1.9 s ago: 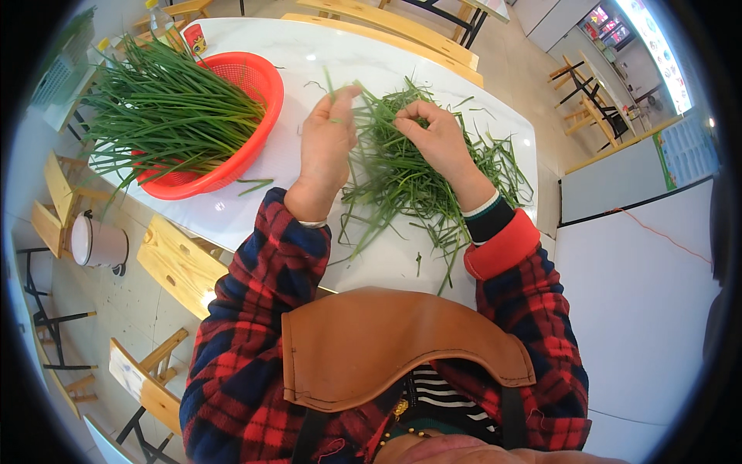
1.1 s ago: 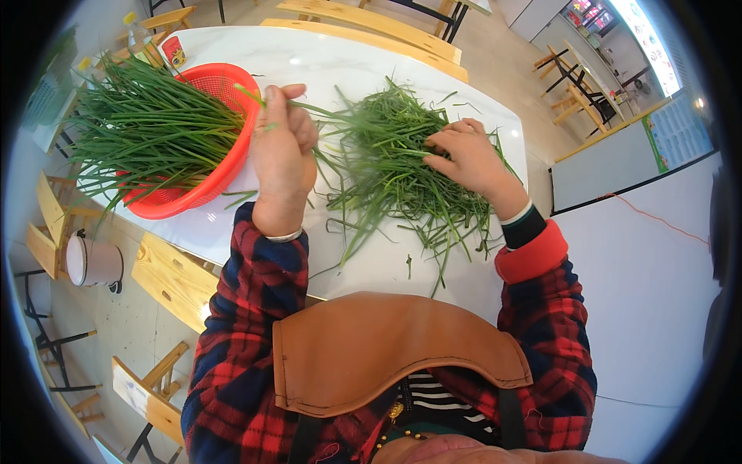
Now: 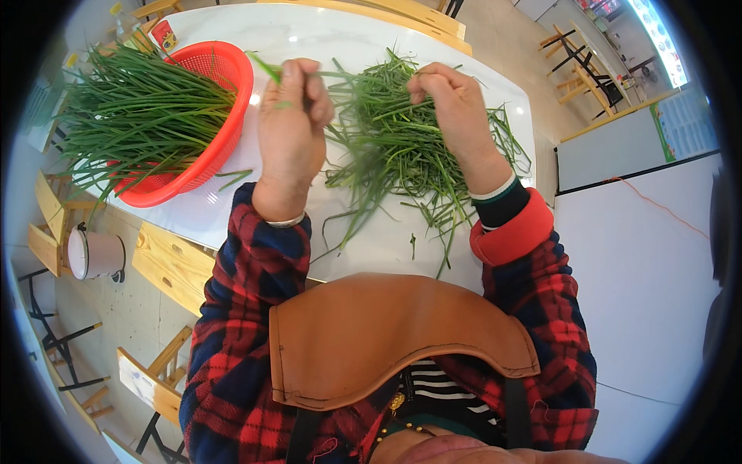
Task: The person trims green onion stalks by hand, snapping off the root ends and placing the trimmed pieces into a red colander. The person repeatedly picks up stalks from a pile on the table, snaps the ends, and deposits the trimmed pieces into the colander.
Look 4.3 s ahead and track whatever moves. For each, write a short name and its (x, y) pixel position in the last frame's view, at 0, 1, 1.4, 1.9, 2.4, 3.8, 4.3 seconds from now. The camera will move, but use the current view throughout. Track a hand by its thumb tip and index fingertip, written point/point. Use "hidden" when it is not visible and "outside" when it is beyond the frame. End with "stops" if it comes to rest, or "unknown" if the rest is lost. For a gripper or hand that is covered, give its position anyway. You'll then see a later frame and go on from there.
small bunch of green onion stalks: (304, 95) (303, 99) (351, 112) (295, 95) (324, 103) (313, 100) (292, 96)
left hand: (285, 64)/(312, 66) (276, 63)/(302, 65) (368, 93)/(376, 94) (285, 58)/(302, 58) (330, 66)/(345, 69) (312, 66)/(329, 67) (280, 60)/(298, 57)
right hand: (425, 82)/(411, 91) (419, 143)/(411, 135) (408, 121)/(400, 121) (374, 165)/(371, 162) (385, 133)/(381, 127) (399, 138)/(385, 135) (451, 129)/(440, 120)

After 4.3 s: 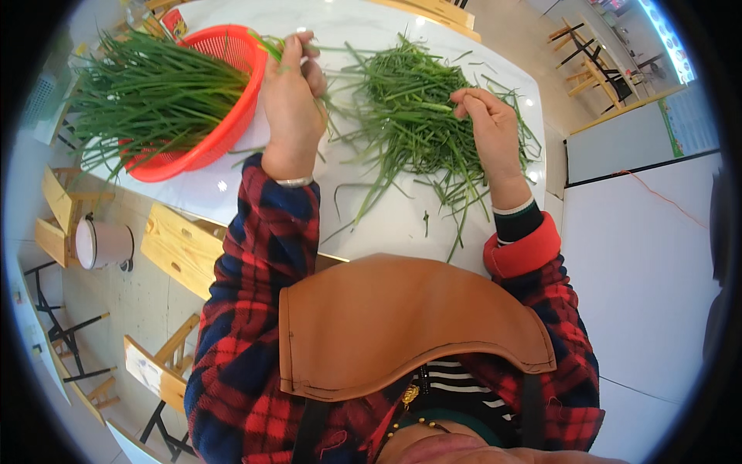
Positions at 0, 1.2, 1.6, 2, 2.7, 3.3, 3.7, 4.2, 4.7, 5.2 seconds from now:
small bunch of green onion stalks: (306, 74) (349, 82) (347, 76) (336, 79) (390, 107) (321, 71) (341, 76) (346, 77) (346, 84) (369, 82)
left hand: (294, 39)/(312, 37) (356, 47)/(374, 52) (335, 43)/(360, 49) (312, 39)/(333, 53) (423, 108)/(429, 97) (305, 33)/(328, 33) (335, 41)/(356, 44) (344, 45)/(369, 54) (338, 45)/(351, 66) (400, 78)/(401, 69)
right hand: (463, 108)/(452, 99) (426, 116)/(405, 128) (463, 114)/(452, 125) (500, 131)/(490, 108) (423, 124)/(415, 116) (491, 94)/(480, 75) (431, 115)/(404, 110) (495, 81)/(482, 82) (422, 104)/(418, 101) (413, 94)/(412, 89)

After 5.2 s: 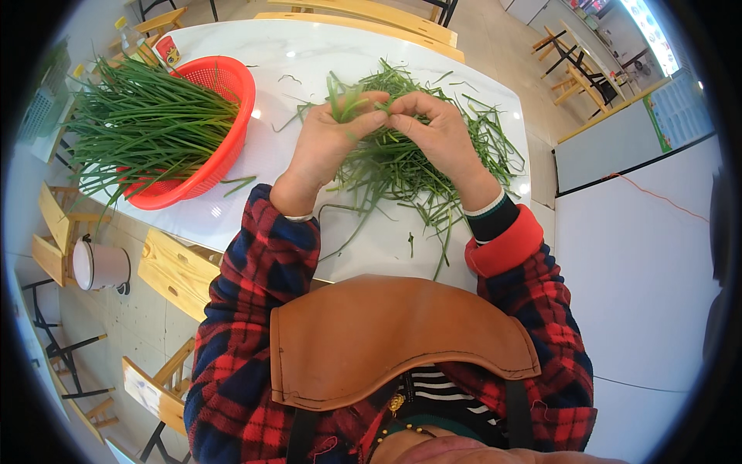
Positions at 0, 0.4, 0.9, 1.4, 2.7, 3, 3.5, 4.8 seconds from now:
small bunch of green onion stalks: (350, 111) (308, 111) (325, 115) (321, 114) (320, 110) (345, 109) (350, 111) (368, 132)
left hand: (378, 106)/(380, 97) (313, 72)/(327, 71) (337, 83)/(348, 82) (330, 77)/(342, 83) (325, 75)/(341, 75) (372, 99)/(381, 102) (378, 107)/(386, 118) (389, 137)/(386, 134)
right hand: (392, 120)/(392, 115) (429, 110)/(413, 106) (401, 117)/(391, 118) (423, 124)/(414, 116) (479, 62)/(470, 54) (414, 103)/(405, 99) (414, 116)/(409, 107) (418, 114)/(414, 113)

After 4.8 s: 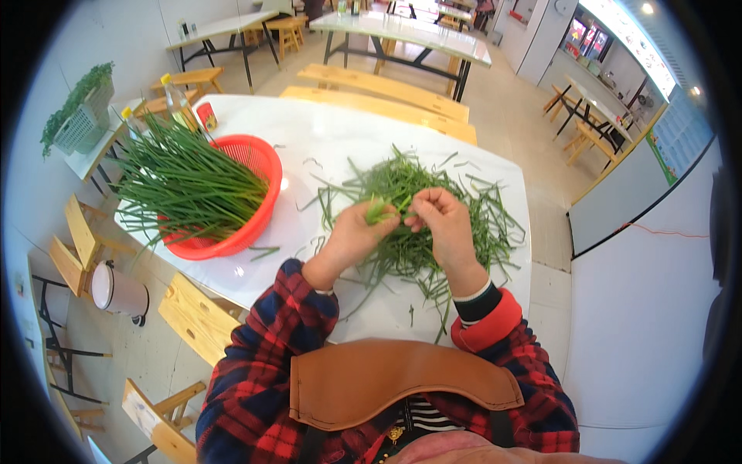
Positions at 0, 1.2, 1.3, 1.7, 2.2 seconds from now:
left hand: (394, 220)/(392, 217) (374, 196)/(383, 192) (375, 198)/(385, 192) (365, 191)/(375, 183) (377, 199)/(385, 198)
right hand: (417, 200)/(415, 199) (394, 225)/(397, 208) (398, 222)/(399, 211) (401, 221)/(396, 217) (406, 223)/(403, 228)

